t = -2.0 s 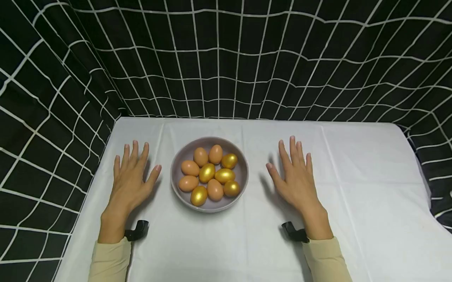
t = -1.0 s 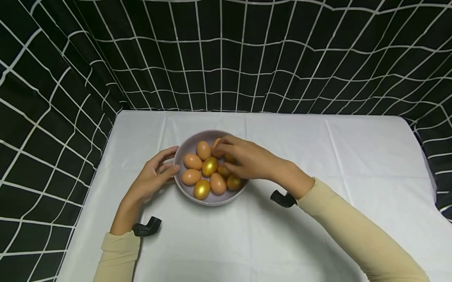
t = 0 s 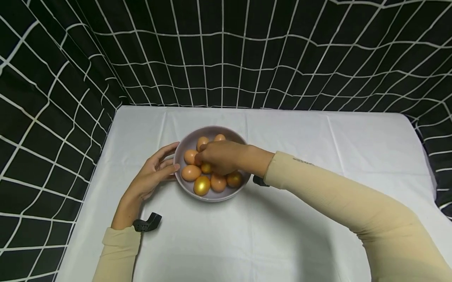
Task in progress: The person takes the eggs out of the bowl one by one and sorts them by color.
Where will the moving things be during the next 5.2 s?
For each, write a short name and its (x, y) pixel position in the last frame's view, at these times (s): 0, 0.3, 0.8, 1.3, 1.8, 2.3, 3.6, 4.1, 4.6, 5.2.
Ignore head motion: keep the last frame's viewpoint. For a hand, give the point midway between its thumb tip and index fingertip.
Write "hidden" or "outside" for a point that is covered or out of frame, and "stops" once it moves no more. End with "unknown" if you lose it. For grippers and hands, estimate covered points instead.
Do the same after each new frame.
golden egg: (207, 165) (207, 167) (209, 155) (245, 139) (266, 143) (265, 146) hidden hidden (256, 151) (256, 151)
right hand: (217, 167) (216, 167) (219, 158) (251, 139) (267, 141) (269, 143) (239, 139) (222, 154) (220, 167) (220, 168)

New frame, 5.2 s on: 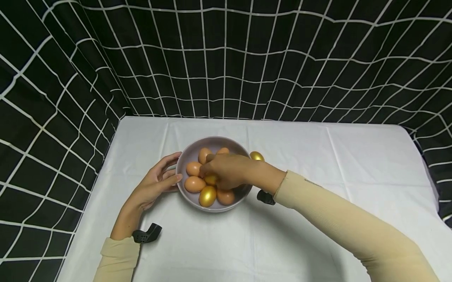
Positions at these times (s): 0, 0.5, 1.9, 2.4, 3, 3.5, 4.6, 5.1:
golden egg: (212, 179) (226, 161) (275, 156) stops
right hand: (222, 177) (235, 160) (280, 154) (278, 156) (275, 154) (273, 148) (236, 173) (240, 181)

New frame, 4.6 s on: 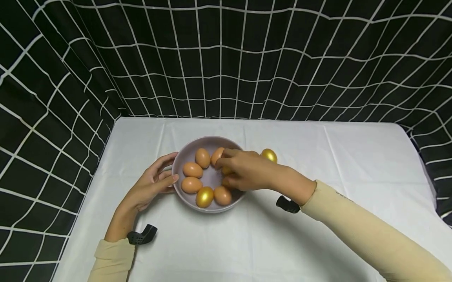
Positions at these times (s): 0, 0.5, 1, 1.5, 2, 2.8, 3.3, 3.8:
golden egg: hidden hidden hidden hidden (228, 180) (245, 164) (262, 154) (280, 151)
right hand: (233, 173) (237, 180) (240, 182) (242, 182) (235, 177) (253, 161) (269, 153) (284, 148)

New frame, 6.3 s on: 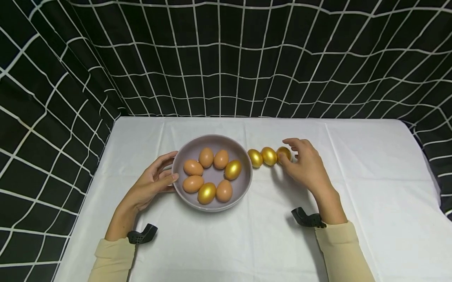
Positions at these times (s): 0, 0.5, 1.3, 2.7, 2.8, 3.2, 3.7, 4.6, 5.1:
golden egg: (233, 170) (233, 170) (233, 170) (228, 177) (229, 177) (229, 178) (226, 172) (247, 159) (262, 155)
right hand: (286, 148) (270, 144) (244, 155) (237, 175) (238, 175) (238, 176) (235, 172) (254, 158) (269, 154)

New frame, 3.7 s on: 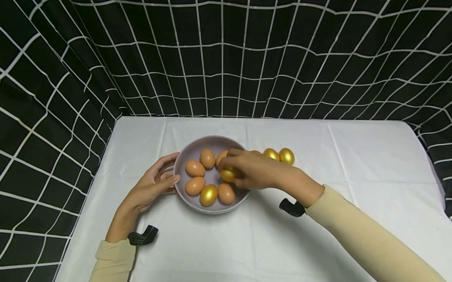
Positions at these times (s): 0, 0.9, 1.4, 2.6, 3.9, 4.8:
golden egg: (228, 173) (249, 160) (265, 156) (302, 149) (303, 157) (303, 156)
right hand: (237, 173) (257, 160) (272, 156) (303, 147) (304, 154) (305, 150)

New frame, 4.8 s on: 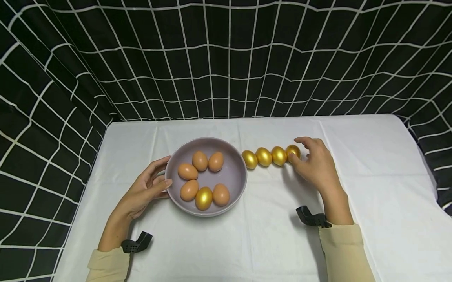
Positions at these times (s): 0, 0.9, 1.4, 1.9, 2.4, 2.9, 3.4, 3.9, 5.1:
golden egg: (204, 198) (204, 198) (204, 198) (204, 198) (200, 202) (197, 203) (199, 197) (204, 188) (228, 168)
right hand: (296, 147) (240, 159) (220, 175) (216, 192) (212, 196) (209, 198) (211, 195) (218, 185) (238, 166)

